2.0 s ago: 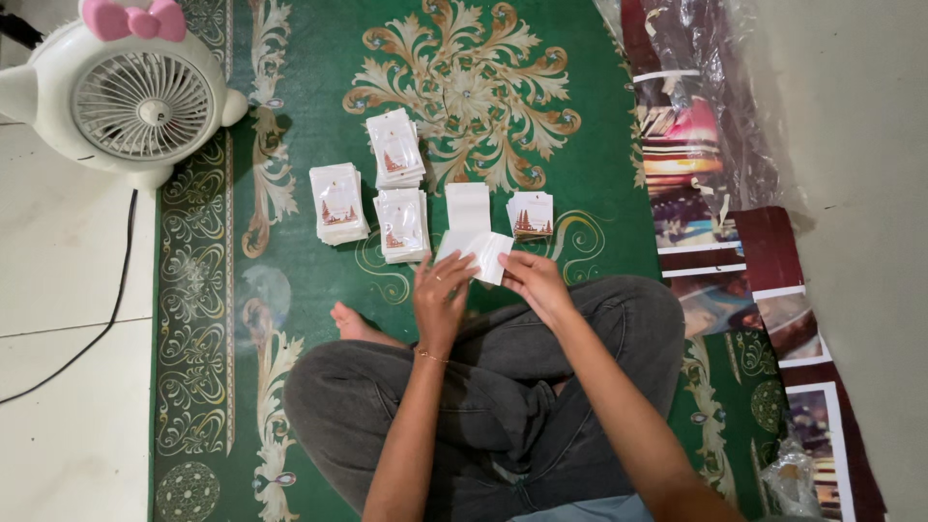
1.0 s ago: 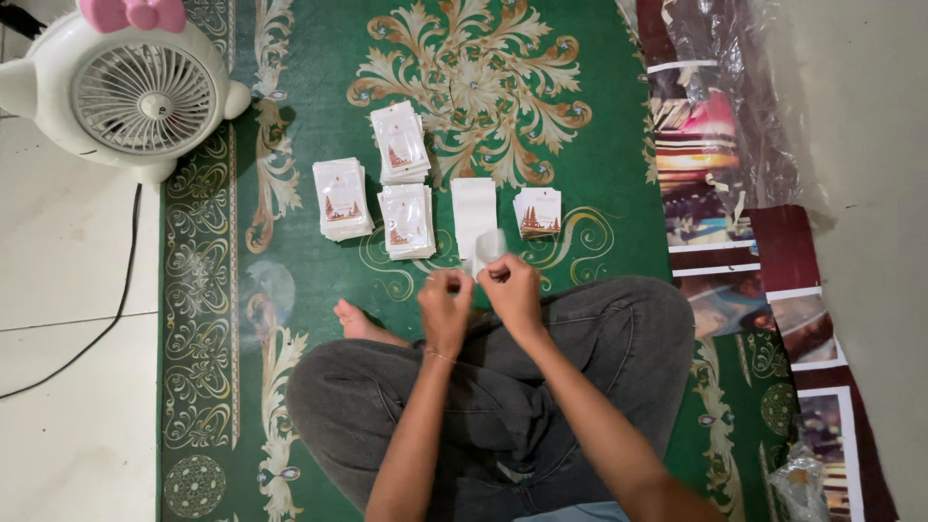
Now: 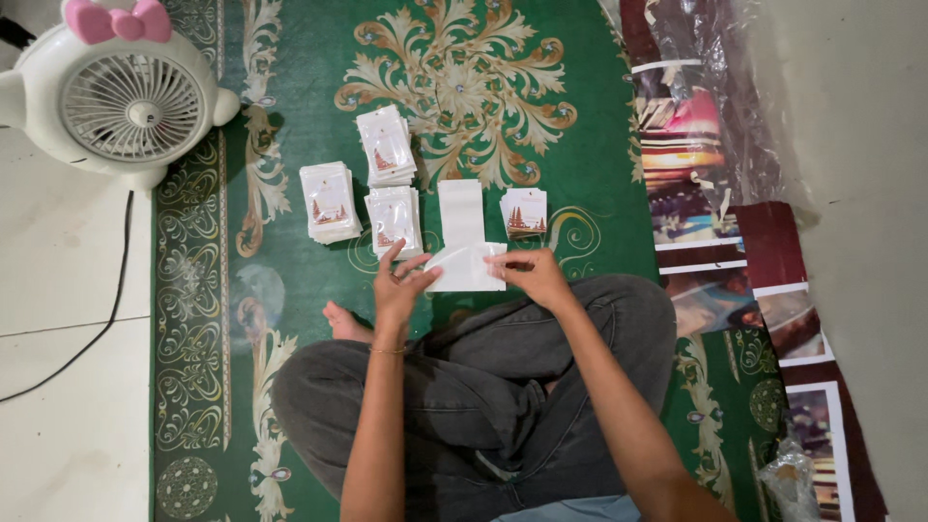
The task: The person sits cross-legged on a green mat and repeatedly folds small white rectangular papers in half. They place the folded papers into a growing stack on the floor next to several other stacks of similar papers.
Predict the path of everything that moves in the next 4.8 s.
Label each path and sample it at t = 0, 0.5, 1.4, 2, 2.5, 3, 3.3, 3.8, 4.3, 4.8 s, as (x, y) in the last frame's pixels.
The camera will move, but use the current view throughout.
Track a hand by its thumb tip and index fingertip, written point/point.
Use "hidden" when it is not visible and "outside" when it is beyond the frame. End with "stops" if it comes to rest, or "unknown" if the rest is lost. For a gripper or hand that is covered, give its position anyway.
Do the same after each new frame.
card with red temple print: (525, 212) (525, 212) (525, 212) (524, 211) (528, 201) (497, 248) (496, 253) (510, 248) (497, 272) (496, 277)
left hand: (444, 271)/(402, 242) (415, 264)/(392, 238) (473, 304)/(470, 257) (476, 306)/(469, 255) (478, 300)/(467, 247) (486, 303)/(474, 252) (486, 304)/(473, 254) (482, 303)/(465, 246) (481, 304)/(470, 247) (480, 312)/(476, 258)
right hand: (490, 273)/(487, 256) (488, 278)/(487, 262) (477, 283)/(476, 275) (525, 212)/(547, 205) (533, 207)/(547, 194) (498, 264)/(508, 238) (497, 278)/(489, 229) (503, 272)/(510, 232) (504, 296)/(494, 256) (500, 299)/(487, 263)

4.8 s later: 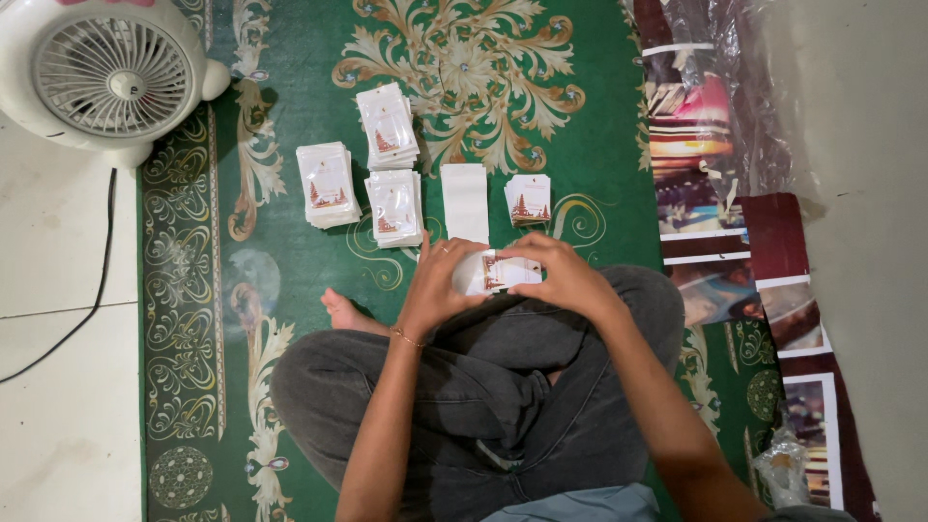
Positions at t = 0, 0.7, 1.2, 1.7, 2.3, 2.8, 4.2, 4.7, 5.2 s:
white plastic pouch: (470, 274) (468, 276) (469, 280) (476, 281) (486, 268) (485, 271) (390, 208) (397, 204) (398, 204)
card with red temple print: (510, 270) (505, 271) (499, 278) (488, 281) (480, 268) (479, 270) (387, 205) (397, 201) (397, 200)
left hand: (490, 304)/(488, 248) (489, 303)/(488, 247) (486, 311)/(489, 253) (494, 312)/(494, 251) (420, 237)/(427, 205) (460, 274)/(455, 257) (398, 241)/(381, 221) (403, 235)/(411, 219) (401, 235)/(410, 210)
right hand: (512, 292)/(499, 254) (507, 289)/(496, 256) (502, 307)/(488, 247) (508, 278)/(506, 268) (513, 268)/(522, 261) (533, 249)/(517, 243) (452, 221)/(462, 212) (472, 248)/(465, 228) (473, 244)/(471, 240)

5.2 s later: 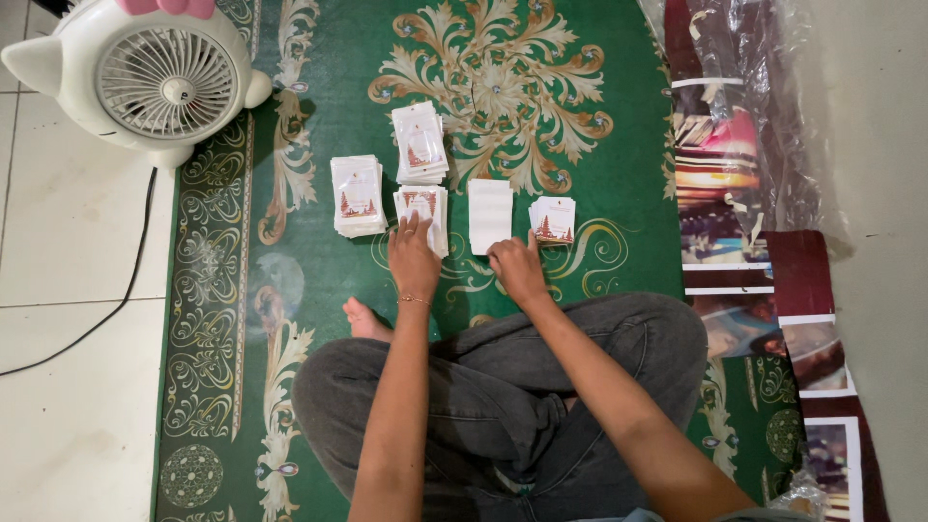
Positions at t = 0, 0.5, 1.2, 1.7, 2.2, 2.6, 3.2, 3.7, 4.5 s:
white plastic pouch: (490, 218) (474, 266) (510, 267) (501, 253) (493, 258) (480, 255) (493, 268) (502, 282) (503, 285)
left hand: (421, 247)/(431, 223) (457, 248)/(450, 253) (505, 291)/(502, 270) (498, 279)/(492, 277) (479, 278)/(476, 283) (498, 283)/(488, 285) (472, 263)/(458, 252) (496, 310)/(510, 247) (503, 311)/(506, 258)
right hand: (490, 259)/(489, 256) (482, 300)/(482, 298) (501, 267)/(506, 264) (497, 274)/(505, 273) (495, 273)/(503, 277) (504, 269)/(500, 267) (516, 280)/(518, 264) (501, 288)/(502, 273) (504, 291)/(502, 271)

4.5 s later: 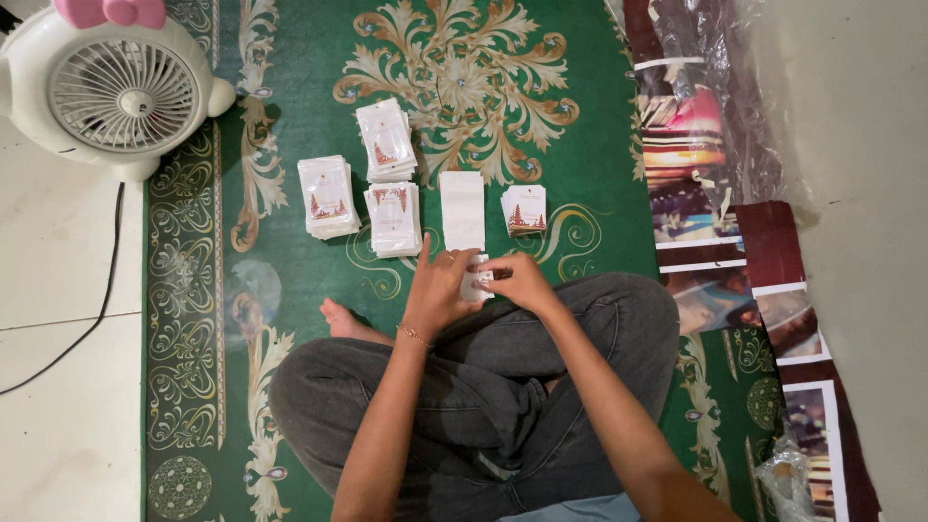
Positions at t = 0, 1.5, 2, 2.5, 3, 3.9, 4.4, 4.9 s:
white plastic pouch: (473, 280) (469, 272) (467, 270) (463, 272) (466, 276) (465, 276) (469, 280) (469, 258)
card with red temple print: (525, 207) (529, 208) (523, 206) (509, 267) (503, 272) (490, 272) (479, 280) (473, 258)
left hand: (479, 305)/(478, 252) (485, 296)/(470, 248) (485, 292)/(467, 244) (486, 298)/(473, 245) (484, 302)/(478, 249) (487, 305)/(476, 249) (493, 312)/(484, 254) (422, 240)/(427, 233)
right hand: (480, 285)/(476, 266) (538, 203)/(549, 202) (531, 221)/(540, 197) (519, 263)/(519, 246) (512, 264)/(507, 247) (507, 262)/(509, 246) (489, 282)/(490, 271) (495, 268)/(499, 255)

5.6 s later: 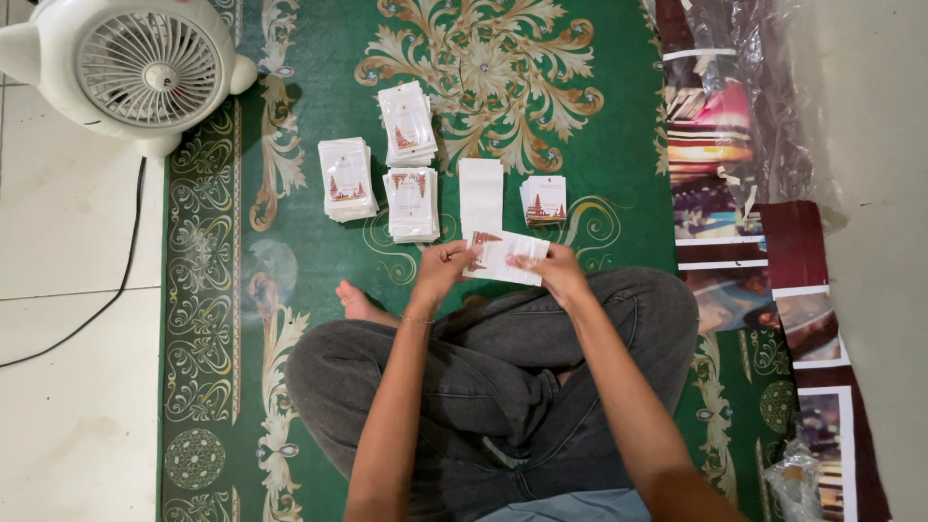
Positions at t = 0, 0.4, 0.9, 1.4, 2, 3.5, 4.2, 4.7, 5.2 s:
white plastic pouch: (506, 257) (491, 237) (410, 196) stops
white plastic pouch: (481, 196) (481, 196) (481, 196) (481, 196) (480, 202) (472, 249) (489, 220) (480, 232) (479, 239)
card with red temple print: (499, 255) (482, 241) (409, 202) (405, 207) (412, 203) stops
left hand: (477, 252)/(476, 245) (464, 245)/(460, 245) (381, 239)/(376, 240) (393, 236)/(382, 239) (403, 236)/(390, 238) (457, 228)/(456, 225) (493, 247)/(482, 233) (481, 243)/(482, 241) (474, 251)/(472, 255)
right hand: (513, 259)/(521, 247) (513, 245)/(515, 248) (423, 193)/(438, 184) (427, 179)/(445, 163) (484, 239)/(482, 206) (491, 255)/(497, 239) (489, 250)/(493, 241) (486, 248)/(490, 242) (491, 251)/(498, 256)

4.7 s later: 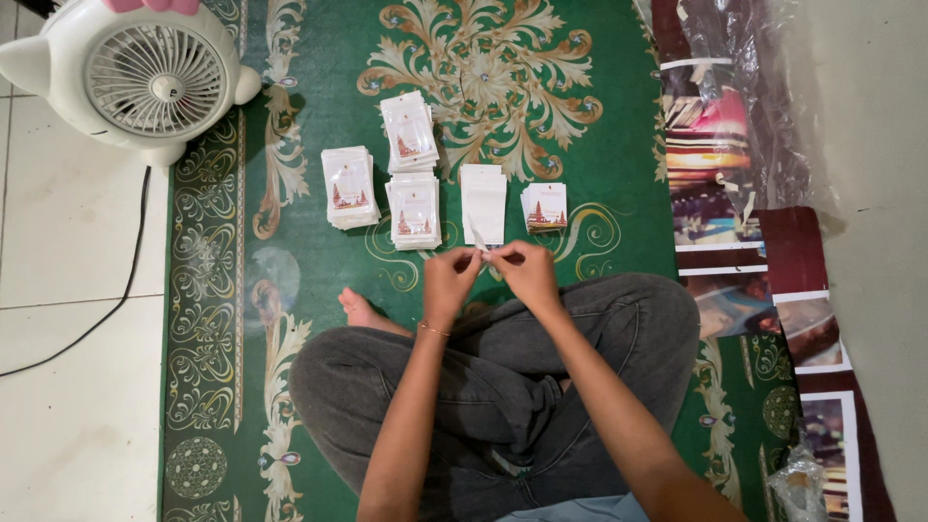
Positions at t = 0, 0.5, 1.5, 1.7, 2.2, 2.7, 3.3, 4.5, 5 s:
white plastic pouch: (480, 242) (480, 249) (486, 240) (483, 239) (484, 249) (488, 269) stops
left hand: (481, 252)/(482, 250) (475, 261)/(472, 264) (462, 244)/(445, 227) (458, 243)/(438, 227) (456, 239)/(448, 224) (494, 301)/(495, 244) (495, 299)/(490, 246) stops
right hand: (486, 258)/(490, 252) (492, 260)/(498, 265) (509, 253)/(511, 239) (506, 252)/(509, 241) (505, 257)/(506, 243) (499, 276)/(494, 266) (547, 203)/(553, 197) (562, 193)/(568, 192) (577, 195)/(576, 193)

